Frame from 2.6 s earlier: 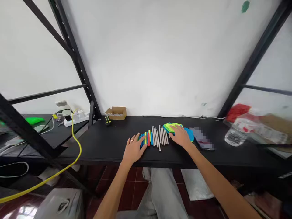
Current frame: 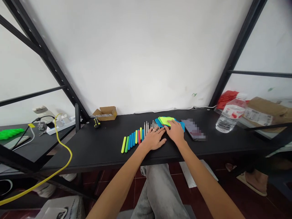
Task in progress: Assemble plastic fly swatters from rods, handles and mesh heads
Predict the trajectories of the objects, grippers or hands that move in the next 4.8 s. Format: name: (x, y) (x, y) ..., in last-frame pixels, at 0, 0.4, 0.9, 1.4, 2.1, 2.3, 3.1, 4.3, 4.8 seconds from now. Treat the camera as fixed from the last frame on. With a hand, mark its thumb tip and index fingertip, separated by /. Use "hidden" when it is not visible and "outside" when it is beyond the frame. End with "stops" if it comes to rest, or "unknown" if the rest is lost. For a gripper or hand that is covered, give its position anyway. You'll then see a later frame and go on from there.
red plastic handle: (139, 136) (139, 136) (139, 136) (139, 136) (139, 136) (139, 136) (139, 136) (133, 132) (138, 139)
silver metal rod: (156, 133) (156, 133) (156, 133) (156, 133) (156, 133) (156, 133) (156, 133) (157, 132) (164, 133)
left hand: (166, 140)/(167, 131) (165, 139)/(167, 132) (161, 138)/(161, 133) (163, 137)/(161, 134) (144, 141)/(144, 135) (136, 148)/(137, 136) (137, 141)/(132, 141) (130, 136)/(130, 139) (132, 138)/(133, 139)
right hand: (166, 125)/(168, 121) (166, 125)/(168, 121) (167, 126)/(168, 121) (164, 128)/(168, 122) (167, 124)/(167, 122) (164, 127)/(162, 125) (158, 135)/(162, 139) (161, 140)/(163, 144) (158, 136)/(158, 135)

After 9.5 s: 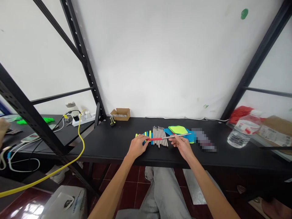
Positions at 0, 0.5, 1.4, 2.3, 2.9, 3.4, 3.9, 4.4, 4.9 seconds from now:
right hand: (175, 135)/(171, 137) (173, 136)/(169, 139) (171, 137)/(167, 142) (169, 138)/(165, 143) (168, 139)/(165, 144) stops

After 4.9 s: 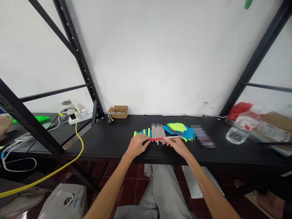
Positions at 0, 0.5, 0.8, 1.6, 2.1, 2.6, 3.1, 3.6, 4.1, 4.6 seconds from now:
silver metal rod: (172, 137) (172, 137) (173, 137) (170, 135) (170, 136) (170, 135) (167, 131) stops
red mesh swatter head: hidden hidden hidden hidden hidden hidden (185, 136) (179, 133) (178, 131) (179, 130)
right hand: (165, 138)/(163, 143) (165, 138)/(163, 143) (165, 138)/(162, 142) (172, 133)/(169, 135) (171, 134)/(168, 135) (171, 134)/(168, 132) (183, 137)/(186, 137) (180, 134)/(183, 134) stops

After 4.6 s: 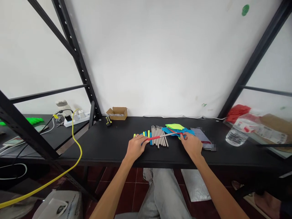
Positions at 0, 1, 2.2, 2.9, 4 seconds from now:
red mesh swatter head: (179, 132) (180, 131) (179, 135) (185, 135) (184, 130)
right hand: (182, 135)/(184, 136) (189, 133)/(189, 133) (184, 135)/(185, 133) (194, 136)/(195, 132) (189, 131)/(189, 133)

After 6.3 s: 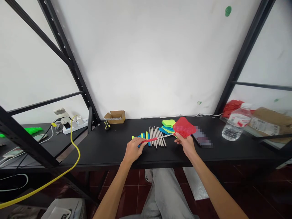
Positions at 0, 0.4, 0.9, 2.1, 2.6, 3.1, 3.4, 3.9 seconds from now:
left hand: (146, 142)/(147, 141) (147, 143)/(148, 142) (147, 143)/(148, 142) (150, 147)/(151, 145) stops

